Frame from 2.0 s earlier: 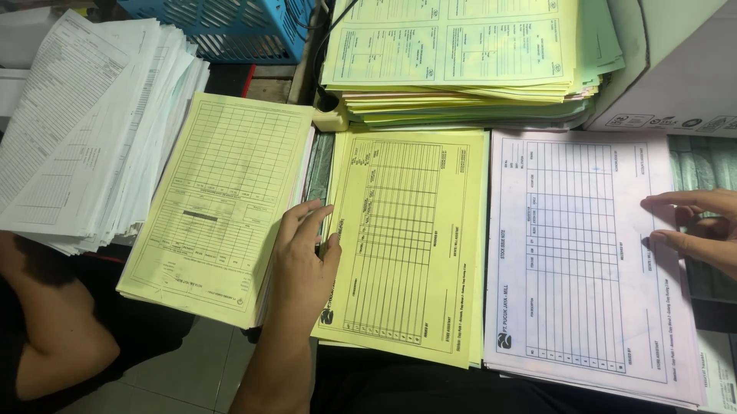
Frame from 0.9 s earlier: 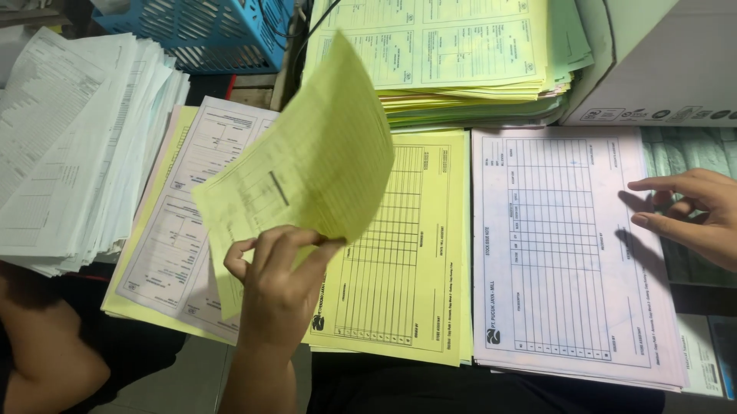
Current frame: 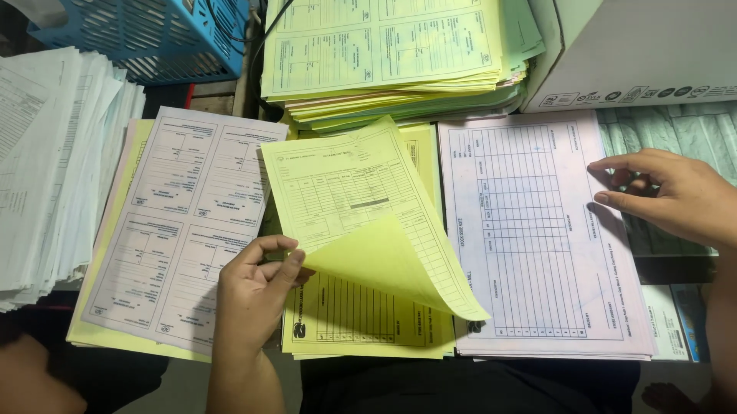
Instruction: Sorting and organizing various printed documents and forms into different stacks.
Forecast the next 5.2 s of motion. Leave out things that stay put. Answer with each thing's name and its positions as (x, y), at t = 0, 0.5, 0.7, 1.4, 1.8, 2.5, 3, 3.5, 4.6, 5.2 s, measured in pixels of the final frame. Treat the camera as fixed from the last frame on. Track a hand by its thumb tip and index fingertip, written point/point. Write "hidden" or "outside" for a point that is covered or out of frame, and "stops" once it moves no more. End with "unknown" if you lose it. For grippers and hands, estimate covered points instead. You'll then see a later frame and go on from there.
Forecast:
yellow form with grid and dark bar: (366, 224) (372, 254) (366, 242) (366, 237) stops
pink four-panel form: (184, 227) (184, 227) (184, 227) (184, 227) (184, 227) (184, 227) (184, 227) (184, 227) (431, 206) (509, 235)
left hand: (298, 254)/(297, 247) (306, 265)/(304, 239) (310, 263)/(302, 225) (366, 369)/(373, 282) (357, 361)/(377, 293) (348, 273)/(323, 223) (340, 269)/(315, 221) (326, 261)/(312, 222) (420, 281)/(415, 296) (436, 310)/(445, 310)
right hand: (600, 196)/(591, 168) (598, 196)/(591, 168) (598, 197)/(591, 168) (597, 199)/(591, 167) (599, 199)/(590, 167) (608, 195)/(600, 165) (603, 201)/(592, 167) (598, 192)/(585, 164) (615, 167)/(525, 162) (583, 182)/(533, 181)

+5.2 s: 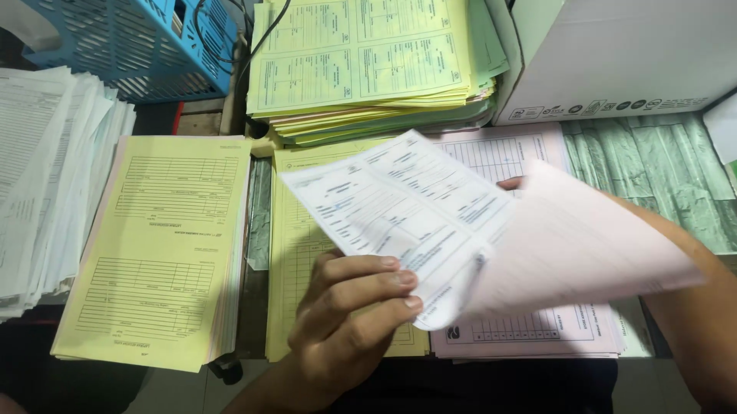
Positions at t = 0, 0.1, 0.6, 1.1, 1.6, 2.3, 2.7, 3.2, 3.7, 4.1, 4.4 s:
pink four-panel form: (478, 236) (507, 249) (510, 232) (502, 225) stops
yellow form with two tables: (161, 244) (161, 244) (161, 244) (161, 244) (161, 244) (167, 245) (296, 244) (345, 230) (352, 264) (351, 242) (350, 253)
left hand: (402, 303)/(410, 302) (422, 311)/(437, 308) (367, 284)/(365, 225) (330, 280)/(317, 230) (329, 285)/(313, 238) (219, 263)/(226, 239) (346, 307)/(360, 298) (274, 280)/(287, 275) (290, 273)/(271, 235) (289, 250)/(290, 213) (288, 259)/(291, 220)
right hand: (548, 186)/(504, 187) (559, 187)/(507, 191) (553, 218)/(558, 140) (555, 197)/(579, 143) (537, 250)/(519, 189) (545, 249)/(524, 189) (544, 240)/(524, 187) (542, 238)/(522, 187) stops

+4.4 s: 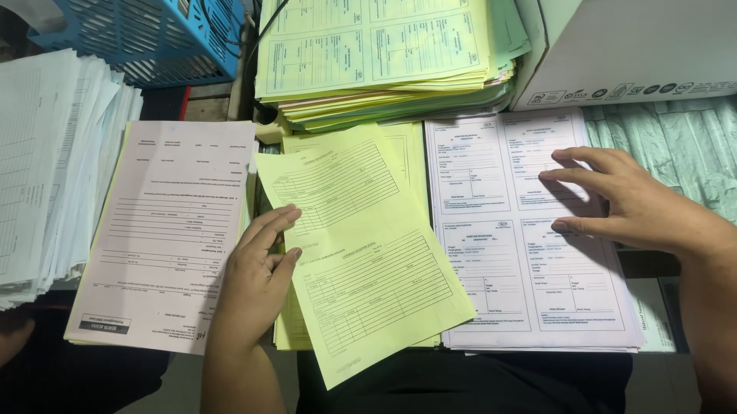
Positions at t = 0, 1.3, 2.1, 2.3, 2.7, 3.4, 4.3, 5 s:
pink form with black title box: (168, 230) (168, 230) (174, 236) (174, 236) (351, 242) (444, 259) (521, 228) (522, 224)
left hand: (296, 250)/(299, 211) (360, 308)/(318, 229) (246, 244)/(232, 220) (231, 247)/(239, 223) (371, 309)/(372, 323) (379, 268)/(384, 265) (369, 281)/(375, 252) (258, 243)/(230, 216)
right hand: (560, 228)/(540, 178) (559, 231)/(539, 179) (560, 231)/(539, 181) (562, 221)/(547, 172) (583, 178)/(561, 164) (568, 224)/(537, 210) (579, 211)/(562, 177) (581, 212)/(579, 177)

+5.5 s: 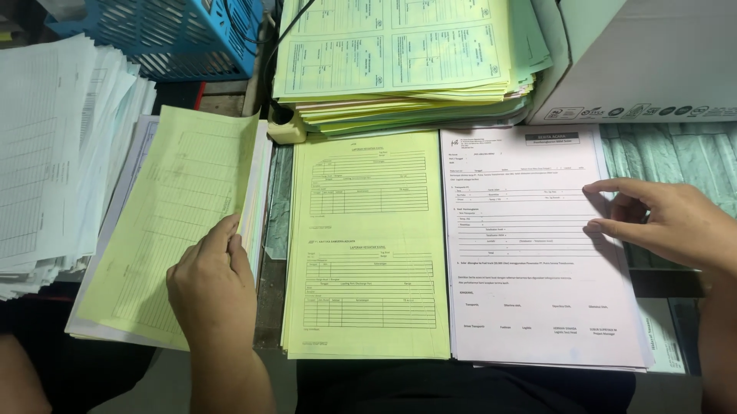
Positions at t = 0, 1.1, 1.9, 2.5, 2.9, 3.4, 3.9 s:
yellow form with long lined table: (175, 224) (400, 267) (401, 244) (405, 244) (396, 238) (366, 243) (371, 237)
left hand: (236, 239)/(237, 217) (303, 267)/(321, 260) (412, 380)/(437, 341) (440, 377)/(437, 320) (403, 356)/(427, 332) (328, 361)/(348, 351) (349, 358)/(360, 315)

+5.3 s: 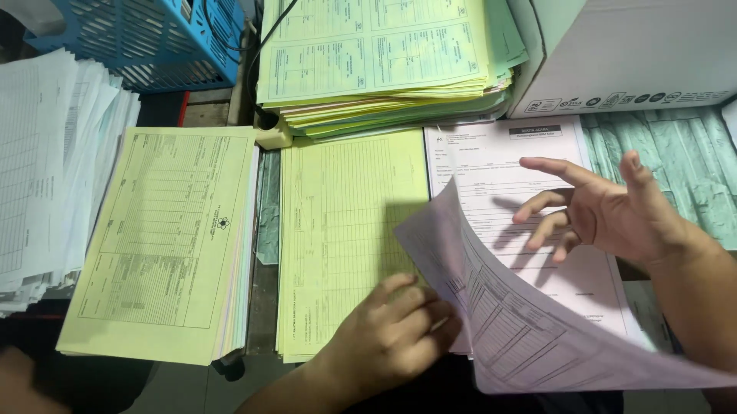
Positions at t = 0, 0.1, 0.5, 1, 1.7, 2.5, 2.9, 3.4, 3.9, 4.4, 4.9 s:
pale purple form with dense table: (518, 316) (528, 321) (473, 246) (498, 252) (549, 241) (514, 240) (497, 236) (520, 233) stops
left hand: (455, 323)/(442, 331) (435, 311)/(445, 310) (430, 325)/(439, 307) (373, 298)/(382, 268) (327, 263)/(327, 241) (327, 256)/(328, 246) (328, 259)/(329, 246) (330, 259)/(331, 246) (356, 283)/(346, 256) (485, 314)/(438, 250) (486, 313)/(439, 248)
right hand: (632, 153)/(519, 164) (630, 168)/(517, 170) (632, 195)/(537, 175) (596, 223)/(570, 233) (642, 264)/(622, 232) (614, 267)/(600, 263) (587, 252)/(581, 241) (540, 244)/(533, 225) (617, 185)/(626, 185) (597, 193)/(620, 221) (582, 204)/(611, 235)

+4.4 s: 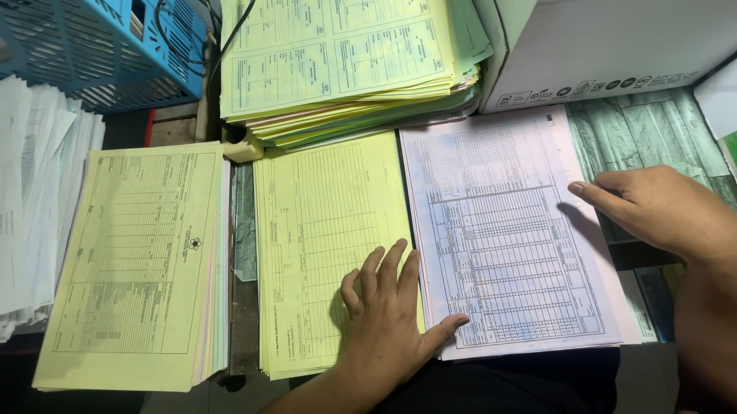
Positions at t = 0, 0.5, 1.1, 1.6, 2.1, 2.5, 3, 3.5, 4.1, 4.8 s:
left hand: (465, 319)/(415, 255) (465, 318)/(416, 253) (457, 351)/(407, 264) (438, 237)/(401, 209) (450, 194)/(399, 176) (452, 188)/(403, 178) (454, 191)/(405, 181) (441, 228)/(402, 202) (455, 310)/(403, 265) (452, 345)/(405, 265)
right hand: (572, 186)/(598, 212) (557, 198)/(589, 227) (550, 169)/(562, 150) (548, 163)/(562, 150) (546, 164)/(563, 148) (542, 165)/(561, 146) (549, 164)/(564, 149) (564, 207)/(577, 176) (593, 287)/(595, 253) (606, 267)/(608, 237)

